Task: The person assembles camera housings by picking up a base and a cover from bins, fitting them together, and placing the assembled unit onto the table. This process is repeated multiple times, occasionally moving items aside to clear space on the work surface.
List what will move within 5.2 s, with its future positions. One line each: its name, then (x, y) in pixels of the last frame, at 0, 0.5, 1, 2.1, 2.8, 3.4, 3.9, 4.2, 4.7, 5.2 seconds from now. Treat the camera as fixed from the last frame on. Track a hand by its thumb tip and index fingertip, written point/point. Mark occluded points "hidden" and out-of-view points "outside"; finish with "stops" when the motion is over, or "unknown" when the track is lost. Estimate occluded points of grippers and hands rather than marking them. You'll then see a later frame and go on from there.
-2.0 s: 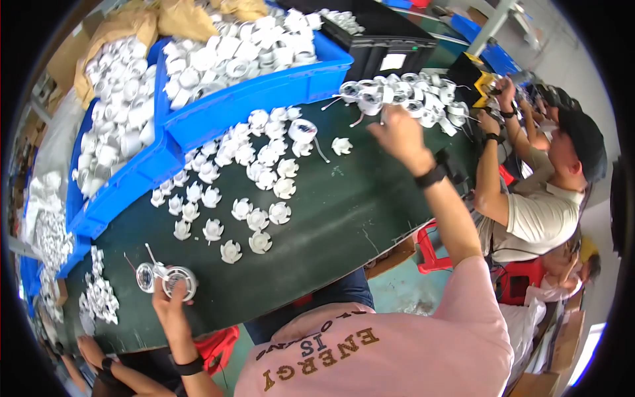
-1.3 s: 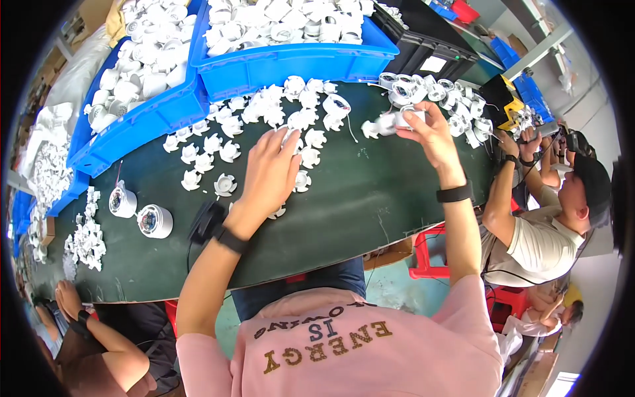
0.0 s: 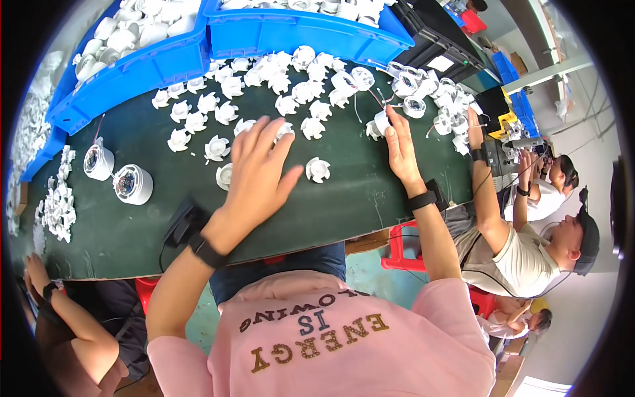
round camera module with wire: (383, 122) (374, 124) (311, 162) (229, 159) (248, 207) (227, 149) (354, 136) (334, 140) (279, 177) (281, 241)
white cylindrical cover: hidden hidden hidden (262, 153) (290, 203) (248, 148) (331, 142) (311, 141) (258, 181) (259, 245)
white housing base with tab: hidden hidden hidden hidden hidden hidden hidden (147, 30) (235, 190) (221, 241)
white petal-shaped plastic insert: (373, 130) hidden hidden (250, 156) hidden hidden hidden hidden hidden hidden
white petal-shaped plastic insert: (225, 177) (235, 133) stops
white petal-shaped plastic insert: (317, 170) (316, 163) hidden hidden hidden hidden hidden hidden (321, 141) (321, 141)
left hand: (295, 171)/(291, 138) (324, 173)/(309, 122) (289, 129)/(321, 135) (220, 139)/(245, 128) (245, 202)/(260, 167) (221, 127)/(237, 113) (166, 35)/(152, 27) (159, 35)/(150, 33) (281, 215)/(309, 175) (231, 244)/(236, 198)
right hand: (389, 129)/(389, 107) (379, 132)/(382, 109) (349, 142)/(317, 135) (266, 158)/(267, 140) (298, 221)/(281, 142) (260, 177)/(270, 102) (343, 148)/(344, 115) (331, 153)/(337, 114) (276, 216)/(276, 136) (283, 288)/(279, 202)

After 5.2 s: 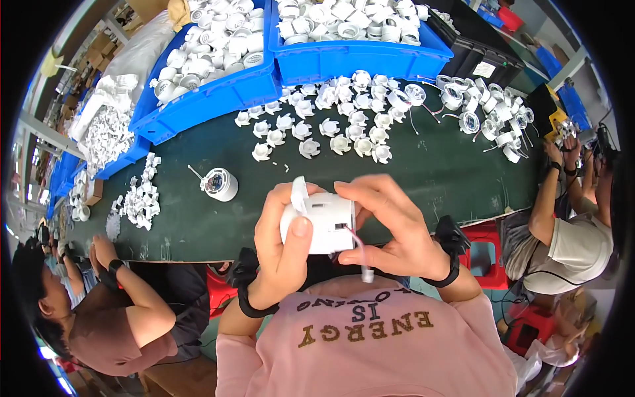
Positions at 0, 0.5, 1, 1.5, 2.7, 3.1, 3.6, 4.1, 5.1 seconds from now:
assembled white camera housing: (219, 185) (219, 185) (219, 185) (170, 170) (164, 171) stops
round camera module with wire: (343, 222) (349, 225) (252, 187) (217, 177) stops
white housing base with tab: (297, 220) (316, 228) (252, 195) (220, 183) stops
round camera module with wire: hidden hidden (468, 122) (395, 112) (429, 142) (361, 166) (301, 201) (276, 196) (319, 205)
white cylindrical cover: hidden hidden hidden hidden hidden hidden (329, 41) (330, 155) (346, 205)
white petal-shaped plastic insert: hidden hidden hidden hidden hidden (351, 165) (311, 207) (287, 192) hidden
left hand: (304, 219)/(310, 190) (323, 242)/(317, 194) (253, 187)/(249, 171) (211, 172)/(197, 164) (323, 217)/(320, 196) (350, 181)/(327, 149) (299, 194)/(298, 191) (254, 172)/(279, 171) (311, 189)/(331, 181)
right hand: (342, 264)/(341, 189) (340, 262)/(344, 188) (456, 129)/(462, 109) (402, 122)/(398, 101) (430, 142)/(429, 124) (375, 156)/(355, 139) (326, 39)/(338, 38) (340, 167)/(328, 130) (335, 227)/(337, 185)

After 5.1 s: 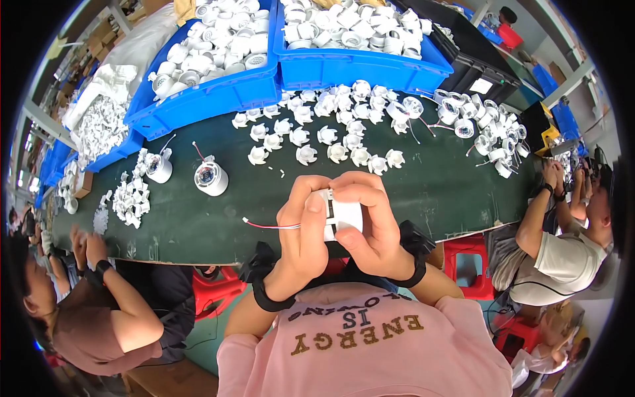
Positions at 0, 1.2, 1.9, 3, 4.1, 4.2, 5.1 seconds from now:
round camera module with wire: (207, 176) (207, 176) (207, 176) (207, 176) (207, 176) (207, 176) (183, 148)
round camera module with wire: (319, 212) (334, 220) (293, 166) (383, 159) (329, 233) (320, 234) (186, 157)
white cylindrical cover: (346, 213) (359, 221) (306, 160) (356, 159) (314, 231) (309, 229) hidden
white housing base with tab: hidden hidden hidden (287, 125) (301, 225) (296, 221) (221, 191)
left hand: (313, 196)/(331, 189) (324, 214)/(337, 191) (274, 136)/(308, 141) (299, 156)/(285, 93) (318, 233)/(308, 201) (315, 232)/(306, 203) (202, 169)/(198, 144)
right hand: (334, 235)/(339, 193) (369, 242)/(345, 178) (344, 171)/(346, 122) (379, 175)/(368, 138) (320, 266)/(326, 214) (317, 262)/(323, 212) (451, 133)/(465, 130)

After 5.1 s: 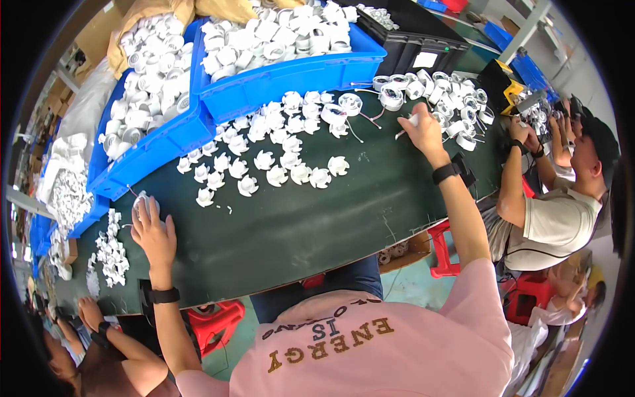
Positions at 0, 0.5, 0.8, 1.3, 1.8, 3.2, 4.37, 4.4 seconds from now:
round camera module with wire: (145, 212) (149, 230) stops
white housing base with tab: (180, 239) (156, 232) stops
round camera module with wire: (415, 122) (353, 160) (375, 158) (360, 174) (347, 176) (236, 244) (223, 267) (222, 266)
white cylindrical cover: hidden hidden hidden hidden hidden (229, 208) (247, 259) (248, 260)
white petal-shaped plastic insert: (337, 166) (337, 166) (337, 166) (330, 189) (310, 196) (181, 273) (187, 302) (189, 299)
white petal-shaped plastic insert: (247, 186) (273, 185) (264, 197) (264, 196) (258, 203) stops
white petal-shaped plastic insert: (277, 176) (292, 183) (303, 189) (293, 192) stops
left hand: (164, 220)/(152, 198) (322, 193)/(319, 166) (311, 209)/(302, 179) (309, 227)/(296, 196) (314, 243)/(290, 198) (221, 226)/(234, 206) (200, 250)/(228, 238) (198, 251)/(227, 239)
right hand: (401, 118)/(415, 112) (348, 168)/(344, 145) (377, 158)/(369, 142) (362, 172)/(353, 153) (343, 175)/(337, 152) (251, 231)/(211, 174) (253, 281)/(234, 235) (256, 283)/(235, 238)

